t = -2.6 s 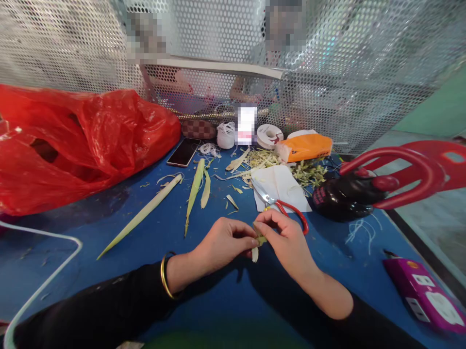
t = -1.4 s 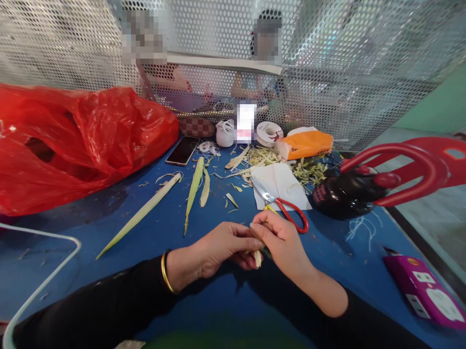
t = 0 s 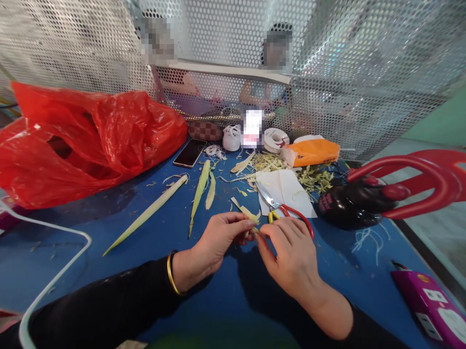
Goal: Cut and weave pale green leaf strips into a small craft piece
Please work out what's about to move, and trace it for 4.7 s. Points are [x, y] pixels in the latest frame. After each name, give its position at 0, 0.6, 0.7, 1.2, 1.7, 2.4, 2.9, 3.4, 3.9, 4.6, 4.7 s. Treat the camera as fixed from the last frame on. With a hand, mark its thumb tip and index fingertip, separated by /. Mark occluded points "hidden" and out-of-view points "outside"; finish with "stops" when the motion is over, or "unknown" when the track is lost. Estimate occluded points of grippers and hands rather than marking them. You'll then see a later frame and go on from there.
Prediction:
small woven pale green leaf piece: [254, 224] [257, 225] [257, 225] [255, 226] [255, 228] [260, 234] [261, 238] [261, 242] [265, 241] [260, 241] [260, 242]
left hand: [260, 224]/[254, 230] [264, 230]/[258, 232] [264, 230]/[259, 233] [263, 228]/[258, 226] [260, 223]/[256, 221] [264, 237]/[264, 232] [268, 245]/[262, 240] [263, 249]/[256, 231] [269, 249]/[261, 238] [267, 248]/[266, 238] [265, 251]/[270, 244]
right hand: [263, 235]/[260, 240] [259, 248]/[246, 242] [260, 249]/[247, 243] [261, 254]/[247, 247] [255, 255]/[245, 255] [263, 223]/[268, 234] [263, 224]/[269, 235] [259, 229]/[261, 235] [261, 225]/[262, 231] [258, 227]/[260, 236] [259, 228]/[260, 237]

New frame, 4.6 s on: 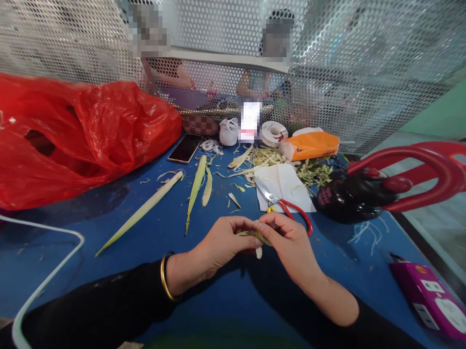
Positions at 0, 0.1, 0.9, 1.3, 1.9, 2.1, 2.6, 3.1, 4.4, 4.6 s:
small woven pale green leaf piece: [258, 238] [259, 239] [265, 245] [260, 244] [253, 232] [254, 233] [254, 224] [254, 223] [250, 221] [251, 221]
left hand: [266, 245]/[265, 235] [264, 248]/[269, 240] [273, 253]/[274, 251] [267, 251]/[267, 261] [264, 224]/[260, 234] [261, 230]/[259, 233] [258, 217]/[260, 223] [264, 227]/[260, 221] [256, 223]/[251, 218] [257, 221]/[252, 217]
right hand: [256, 224]/[258, 232] [257, 225]/[259, 233] [261, 222]/[263, 232] [258, 228]/[260, 238] [261, 223]/[263, 232] [263, 221]/[266, 231] [276, 216]/[271, 212] [255, 245]/[244, 244] [260, 229]/[266, 245] [262, 226]/[268, 245]

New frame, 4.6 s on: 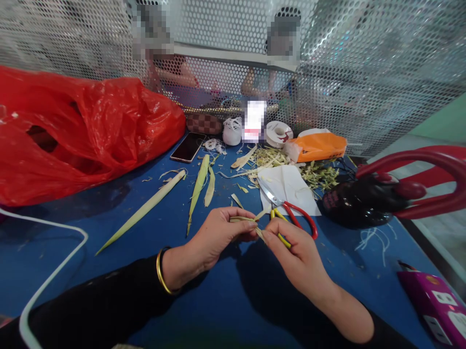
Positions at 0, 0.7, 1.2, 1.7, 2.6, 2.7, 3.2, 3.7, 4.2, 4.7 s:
small woven pale green leaf piece: [255, 224] [263, 243] [265, 247] [259, 239] [264, 236] [265, 235] [263, 236] [266, 238] [261, 233] [266, 234]
left hand: [261, 224]/[256, 220] [268, 243]/[265, 244] [269, 246]/[271, 251] [256, 229]/[258, 221] [268, 238]/[264, 242] [269, 238]/[265, 244] [269, 233]/[261, 236] [271, 233]/[262, 236] [266, 224]/[260, 231] [269, 228]/[264, 236]
right hand: [267, 230]/[273, 249] [263, 226]/[268, 235] [267, 221]/[269, 226] [258, 232]/[258, 245] [265, 224]/[269, 235] stops

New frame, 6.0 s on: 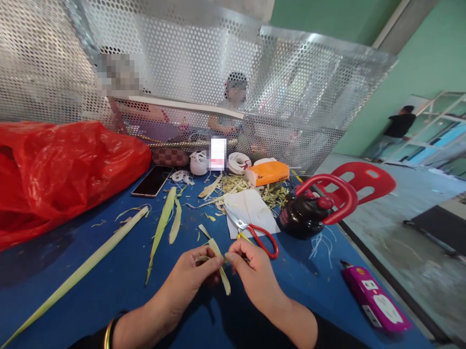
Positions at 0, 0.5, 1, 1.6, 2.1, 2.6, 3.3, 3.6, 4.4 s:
small woven pale green leaf piece: [219, 263] [221, 252] [216, 255] [223, 248] [217, 256] [220, 253] [219, 255] [223, 266] [217, 263]
left hand: [228, 255]/[219, 268] [225, 254]/[225, 250] [226, 259]/[222, 258] [215, 239]/[223, 249] [221, 247]/[226, 249] [225, 254]/[227, 246] [220, 249]/[223, 253] [227, 263]/[227, 268] [224, 251]/[216, 260]
right hand: [227, 253]/[232, 265] [229, 252]/[237, 271] [224, 267]/[231, 287] [234, 250]/[234, 261] [236, 253]/[232, 253] [216, 269]/[221, 289] [232, 257]/[227, 249] [227, 265]/[226, 282] [224, 266]/[218, 267]

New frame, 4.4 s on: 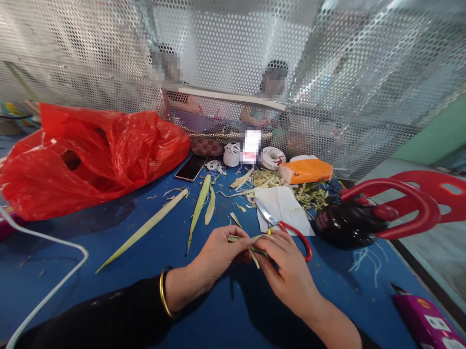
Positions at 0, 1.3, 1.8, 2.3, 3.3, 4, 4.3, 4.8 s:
left hand: [260, 238]/[250, 244] [262, 248]/[253, 251] [259, 243]/[249, 247] [256, 244]/[257, 240] [254, 239]/[253, 240] [250, 226]/[259, 241] [246, 227]/[263, 240] [255, 246]/[254, 249]
right hand: [256, 252]/[251, 252] [263, 245]/[259, 252] [260, 247]/[257, 250] [262, 247]/[255, 252] [262, 250]/[260, 263] [257, 246]/[254, 249] [259, 245]/[257, 253] [255, 249]/[253, 254]

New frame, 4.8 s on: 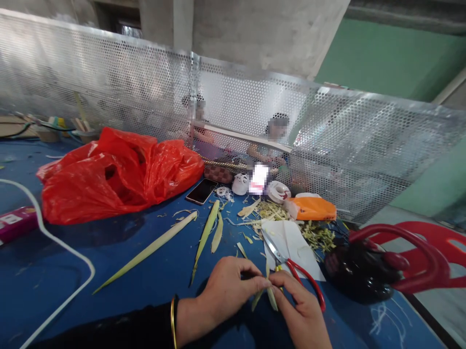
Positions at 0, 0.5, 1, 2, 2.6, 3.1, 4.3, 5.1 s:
left hand: [268, 281]/[266, 286] [262, 284]/[272, 283] [264, 280]/[266, 279] [269, 285]/[266, 295] [268, 283]/[264, 291] [265, 279]/[265, 293] [264, 258]/[252, 271] [266, 265]/[258, 281]
right hand: [269, 284]/[266, 291] [264, 285]/[266, 292] [268, 282]/[265, 278] [272, 284]/[273, 295] [272, 280]/[273, 292] [270, 281]/[272, 288] [271, 280]/[274, 289] [267, 285]/[271, 296]

